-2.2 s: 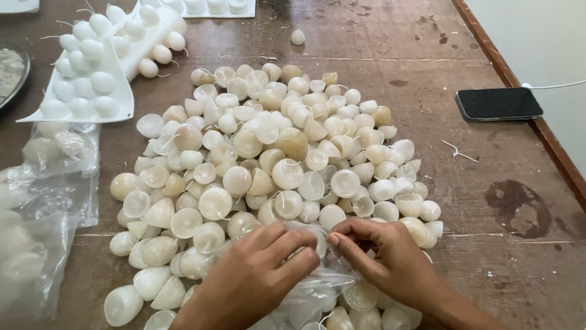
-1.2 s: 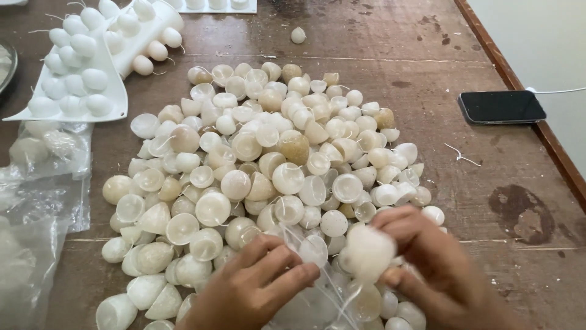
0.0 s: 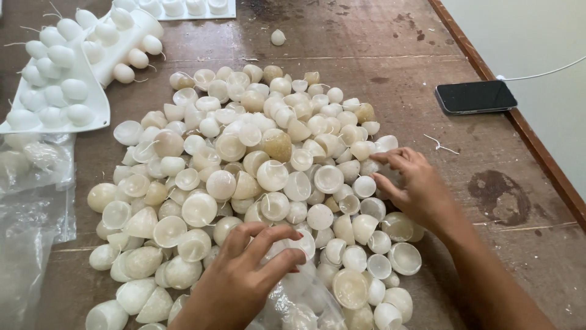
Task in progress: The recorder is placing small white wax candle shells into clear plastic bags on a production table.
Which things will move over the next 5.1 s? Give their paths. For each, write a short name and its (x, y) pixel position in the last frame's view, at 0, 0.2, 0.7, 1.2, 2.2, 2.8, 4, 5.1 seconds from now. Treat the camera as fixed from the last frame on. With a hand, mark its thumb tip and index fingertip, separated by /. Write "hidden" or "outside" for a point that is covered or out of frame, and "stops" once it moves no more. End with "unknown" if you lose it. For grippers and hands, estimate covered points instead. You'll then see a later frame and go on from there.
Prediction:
clear zip bag of wax shells: (298, 301) (297, 303) (298, 308) (296, 307) (288, 312) (290, 303) (311, 265) (313, 262)
small white wax shell: (371, 168) (371, 168) (384, 156) hidden hidden hidden hidden hidden
small white wax shell: (364, 186) (364, 186) (364, 186) (364, 186) (338, 215) hidden hidden hidden
left hand: (285, 274)/(296, 258) (273, 271)/(290, 256) (275, 284)/(297, 270) (286, 277)/(298, 264) (283, 276)/(285, 261) (278, 266)/(274, 256) (276, 263)/(291, 258) (286, 283)/(289, 232)
right hand: (374, 179)/(372, 162) (384, 169)/(380, 160) (396, 161)/(390, 152) (311, 281)/(308, 269) (348, 230)/(345, 211) (327, 282)/(312, 274) (387, 224)/(367, 205) (344, 249)/(328, 236)

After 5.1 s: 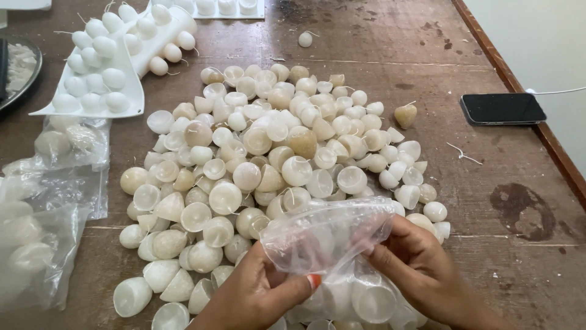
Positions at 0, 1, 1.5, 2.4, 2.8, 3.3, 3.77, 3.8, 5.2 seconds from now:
clear zip bag of wax shells: (337, 261) (331, 259) (325, 276) (329, 288) (327, 282) (327, 279) (326, 282) (326, 282) (333, 295)
left hand: (311, 278)/(314, 230) (302, 251)/(317, 249) (286, 241)/(306, 225) (302, 254)/(312, 246) (297, 246)/(308, 236) (297, 246)/(307, 237) (298, 248)/(308, 237) (298, 248)/(308, 237) (317, 265)/(325, 252)
right hand: (369, 251)/(352, 237) (379, 240)/(366, 230) (364, 240)/(354, 226) (373, 245)/(364, 231) (382, 234)/(371, 220) (380, 233)/(371, 222) (376, 239)/(370, 229) (376, 239)/(369, 229) (360, 253)/(360, 245)

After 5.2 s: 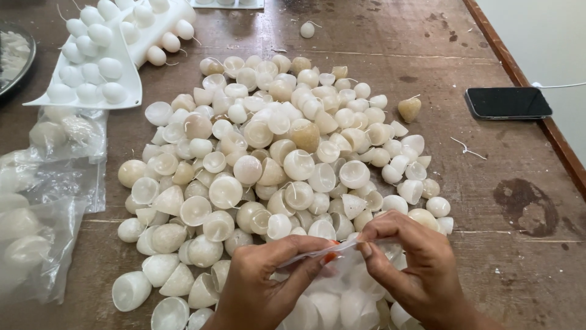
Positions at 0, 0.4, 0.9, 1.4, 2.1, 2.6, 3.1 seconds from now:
clear zip bag of wax shells: (337, 291) (338, 295) (339, 295) (339, 297) (344, 292) (340, 296) (339, 308)
left hand: (321, 261)/(330, 248) (325, 266)/(331, 251) (326, 266)/(325, 249) (329, 266)/(326, 255) (322, 257)/(320, 248) (329, 268)/(330, 257) (324, 276)/(328, 260)
right hand: (365, 250)/(365, 242) (358, 255)/(363, 242) (355, 262)/(358, 244) (347, 264)/(357, 248) (357, 260)/(361, 241) (351, 266)/(359, 253) (353, 267)/(358, 251)

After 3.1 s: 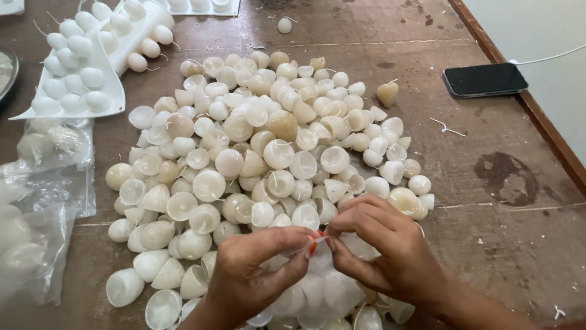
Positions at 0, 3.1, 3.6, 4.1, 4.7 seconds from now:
clear zip bag of wax shells: (320, 284) hidden hidden (585, 159) (567, 139)
white wax shell with wick: (284, 26) (308, 58) (310, 65) stops
right hand: (333, 245)/(336, 229) (304, 52)/(297, 53) (399, 271)/(381, 255) outside outside

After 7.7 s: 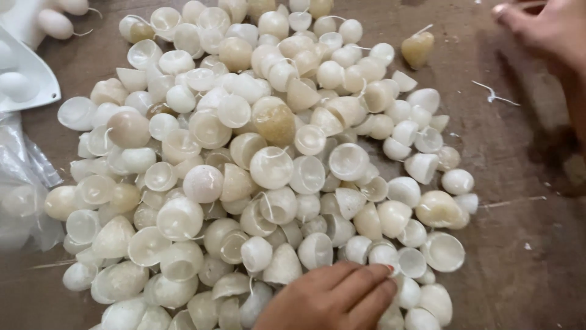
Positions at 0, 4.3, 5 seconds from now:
right hand: (500, 29)/(500, 21) outside outside

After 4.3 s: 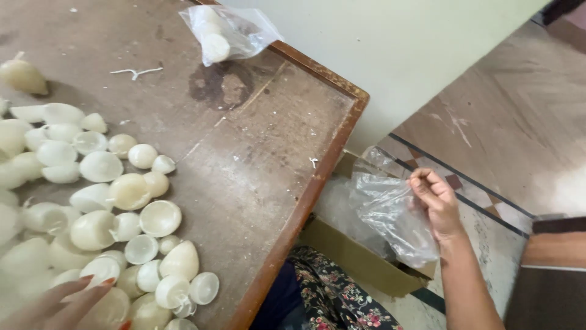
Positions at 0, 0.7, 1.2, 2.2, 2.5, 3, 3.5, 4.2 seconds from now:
empty clear zip bag: (396, 215) (18, 317) (67, 268) (93, 256) (70, 279) outside outside outside
right hand: (415, 181)/(415, 179) (33, 273)/(52, 210) (127, 254)/(126, 232) (118, 217)/(133, 200) outside/(15, 161) outside outside outside

